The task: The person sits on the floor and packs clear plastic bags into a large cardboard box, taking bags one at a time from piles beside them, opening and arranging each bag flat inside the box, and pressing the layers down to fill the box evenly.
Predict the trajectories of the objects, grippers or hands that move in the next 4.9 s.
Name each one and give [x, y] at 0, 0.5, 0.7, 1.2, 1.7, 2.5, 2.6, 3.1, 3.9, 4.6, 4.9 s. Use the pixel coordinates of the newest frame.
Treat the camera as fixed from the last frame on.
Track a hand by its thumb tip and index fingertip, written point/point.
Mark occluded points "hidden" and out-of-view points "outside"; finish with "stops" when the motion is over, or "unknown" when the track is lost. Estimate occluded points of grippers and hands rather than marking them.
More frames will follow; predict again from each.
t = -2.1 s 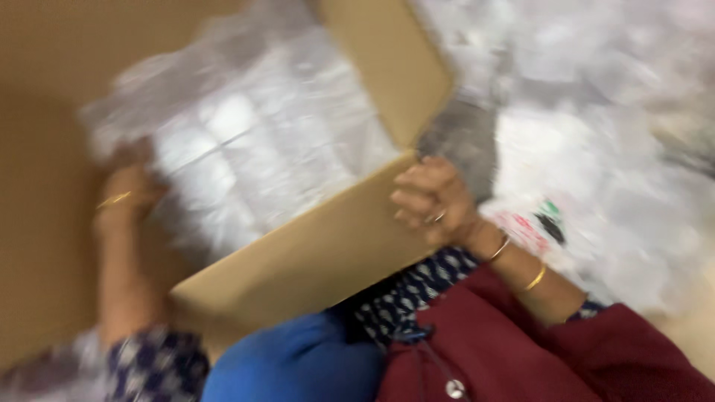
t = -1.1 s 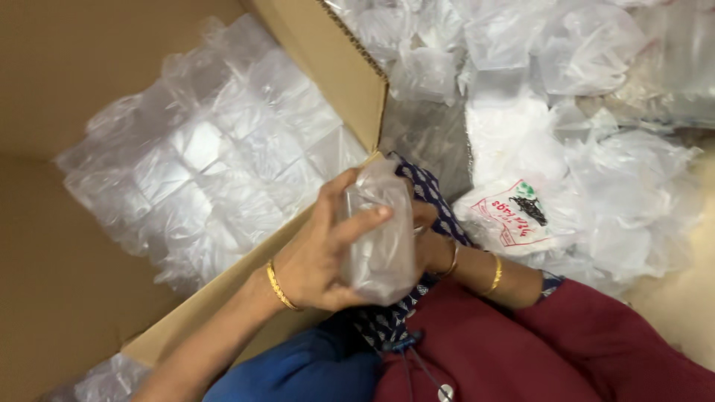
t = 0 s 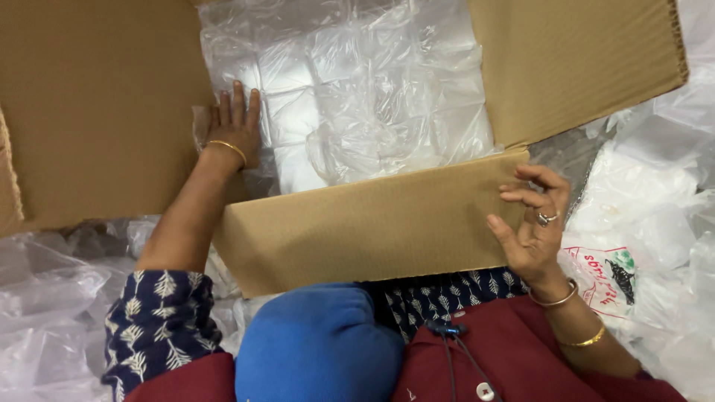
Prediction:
clear bagged plastic container: [229, 134] [231, 121] [243, 155] [246, 160] [246, 160] hidden hidden hidden hidden hidden hidden
clear bagged plastic container: hidden [699, 224] [699, 224] [706, 234] [574, 219] [261, 183] [264, 183] [263, 188] [216, 180] [215, 183] [242, 202]
left hand: [256, 159]/[254, 88] [264, 134]/[256, 86] [281, 153]/[271, 126] [378, 152]/[381, 105] [488, 268]/[549, 237] [262, 201]/[278, 156] [269, 200]/[284, 157] [276, 209]/[288, 172] [265, 148]/[248, 133] [239, 176]/[219, 143] [252, 211]/[262, 174]
right hand: [488, 215]/[506, 195] [667, 237]/[684, 225] [662, 272]/[680, 261] [667, 253]/[701, 238] [608, 222]/[604, 195] [521, 239]/[521, 208] [525, 242]/[525, 210] [525, 244]/[526, 213] [528, 266]/[536, 241] [551, 247]/[553, 229] [569, 236]/[572, 226]

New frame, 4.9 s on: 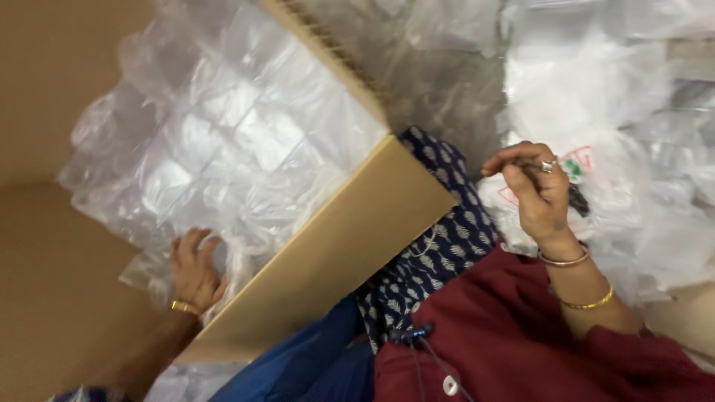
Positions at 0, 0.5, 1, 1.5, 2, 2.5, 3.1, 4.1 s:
large cardboard box: [212, 168] [212, 168] [229, 171] [221, 177] [223, 191] stops
clear bagged plastic container: [207, 274] [221, 271] [231, 277] [230, 272] [190, 295] [190, 295] [181, 278] hidden
left hand: [225, 271]/[213, 236] [236, 276]/[248, 258] [252, 281]/[261, 263] [249, 266]/[258, 250] [142, 240]/[130, 239] [147, 302]/[130, 305] [166, 319]/[125, 327] [161, 317]/[125, 318]
right hand: [504, 168]/[502, 156] [511, 158]/[510, 152] [304, 247]/[327, 224] [305, 223]/[327, 216] [271, 219]/[241, 196] [235, 196]/[222, 178] [220, 251]/[208, 243] [227, 274]/[216, 280]

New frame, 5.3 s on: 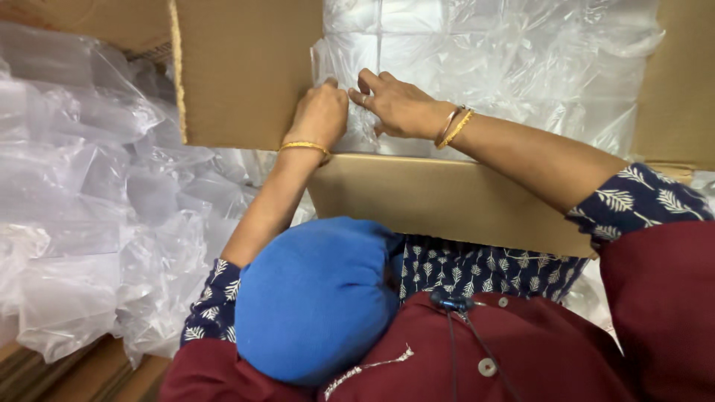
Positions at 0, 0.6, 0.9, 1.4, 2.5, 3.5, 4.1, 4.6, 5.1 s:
clear bagged plastic container: hidden hidden hidden hidden outside [680, 350] outside [669, 401] [595, 193]
left hand: [335, 107]/[337, 107] [326, 129]/[331, 118] [327, 137]/[333, 129] [318, 149]/[320, 122] [668, 351]/outside [706, 321]/outside outside outside [526, 202]/[604, 114]
right hand: [380, 130]/[349, 93] [373, 149]/[361, 124] [367, 144]/[366, 132] [369, 139]/[357, 110] outside [714, 372]/[699, 370] outside outside outside/[697, 171]

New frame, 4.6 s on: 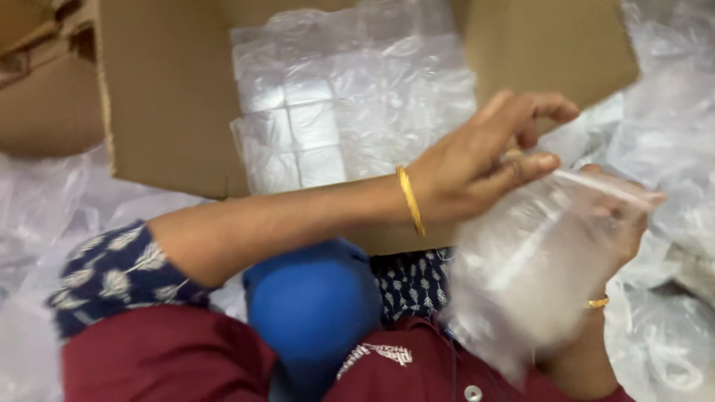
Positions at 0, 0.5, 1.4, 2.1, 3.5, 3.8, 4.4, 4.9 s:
clear bagged plastic container: [536, 268] [459, 159] [275, 166] [264, 146] stops
clear bagged plastic container: hidden hidden [615, 251] [610, 226] [315, 160] hidden hidden hidden
clear bagged plastic container: hidden hidden hidden hidden [659, 335] [621, 244] [371, 151] hidden
left hand: [553, 170]/[563, 131] [441, 201]/[460, 126] [307, 189]/[304, 154] [346, 151]/[351, 117] [336, 148]/[327, 110] [419, 139]/[420, 105] [371, 94]/[363, 78] [325, 122]/[325, 113]
right hand: [618, 198]/[585, 207] [534, 130]/[516, 142] [619, 266]/[692, 262] [588, 237]/[645, 231] [626, 357]/[645, 341] [602, 278]/[637, 219] [358, 192]/[355, 145] [561, 235]/[582, 218]

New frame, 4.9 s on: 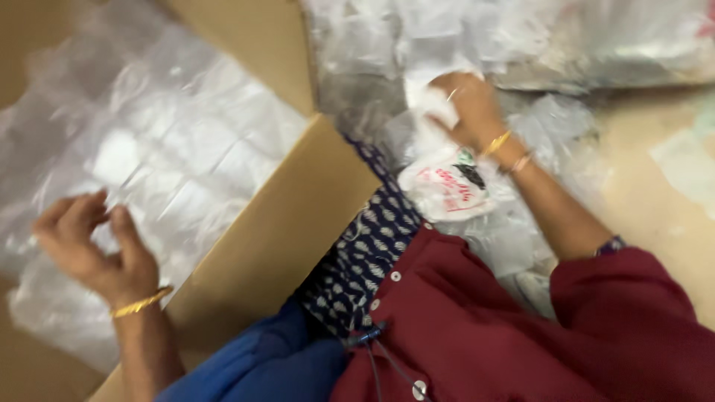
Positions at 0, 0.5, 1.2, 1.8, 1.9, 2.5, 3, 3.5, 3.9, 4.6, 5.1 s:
clear bagged plastic container: [525, 128] [522, 140] [442, 114] [229, 160] [230, 163] hidden hidden hidden hidden hidden hidden
clear bagged plastic container: hidden hidden hidden [534, 208] [534, 208] [533, 222] [527, 218] [370, 218] [145, 148] [252, 109] [244, 105]
left hand: [118, 212]/[105, 206] [96, 219]/[96, 212] [294, 191]/[283, 132] [235, 157]/[218, 145] [237, 161]/[224, 139] [272, 170]/[273, 125] [282, 171]/[283, 128] [339, 263]/[337, 139] [199, 177]/[145, 39] [300, 141]/[273, 68] [277, 132]/[239, 52]
right hand: [431, 118]/[434, 90] [496, 151]/[527, 117] [464, 133]/[474, 85] [539, 213]/[533, 168] [538, 227]/[537, 177] [514, 215]/[515, 179] [516, 225]/[520, 174] [421, 251]/[380, 159] [207, 142]/outside [322, 146]/[308, 114] [521, 156]/[525, 126]

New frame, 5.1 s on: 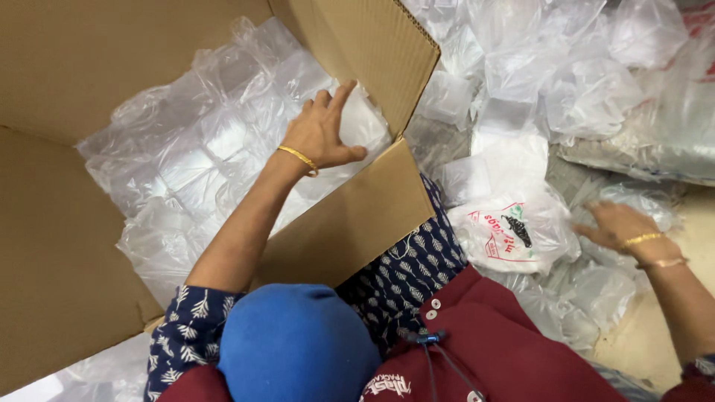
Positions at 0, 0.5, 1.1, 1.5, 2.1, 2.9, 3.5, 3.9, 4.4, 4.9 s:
clear bagged plastic container: [355, 123] [334, 111] stops
clear bagged plastic container: [598, 293] [596, 290] [423, 172] [295, 141] [290, 131] stops
clear bagged plastic container: [639, 203] [639, 203] [639, 203] [636, 206] [632, 211] [427, 163] [244, 152] [214, 158] stops
clear bagged plastic container: hidden hidden hidden hidden hidden [588, 249] [580, 251] [595, 202] [320, 165] [192, 186]
left hand: [356, 154]/[344, 84] [335, 125]/[314, 87] [371, 206]/[430, 160] [321, 156]/[293, 104] [294, 122]/[271, 84] [404, 228]/[449, 164] [286, 170]/[245, 119] [333, 142]/[314, 92] [321, 173]/[317, 121] [211, 171]/[191, 164]
right hand: [575, 231]/[583, 204] [581, 276]/[585, 254] [452, 173]/[454, 149] [564, 168]/[590, 154] [603, 220]/[670, 213] [427, 194]/[452, 155] [567, 266]/[595, 232] [579, 228]/[626, 201] [377, 204]/[385, 156] [471, 143]/[484, 120]

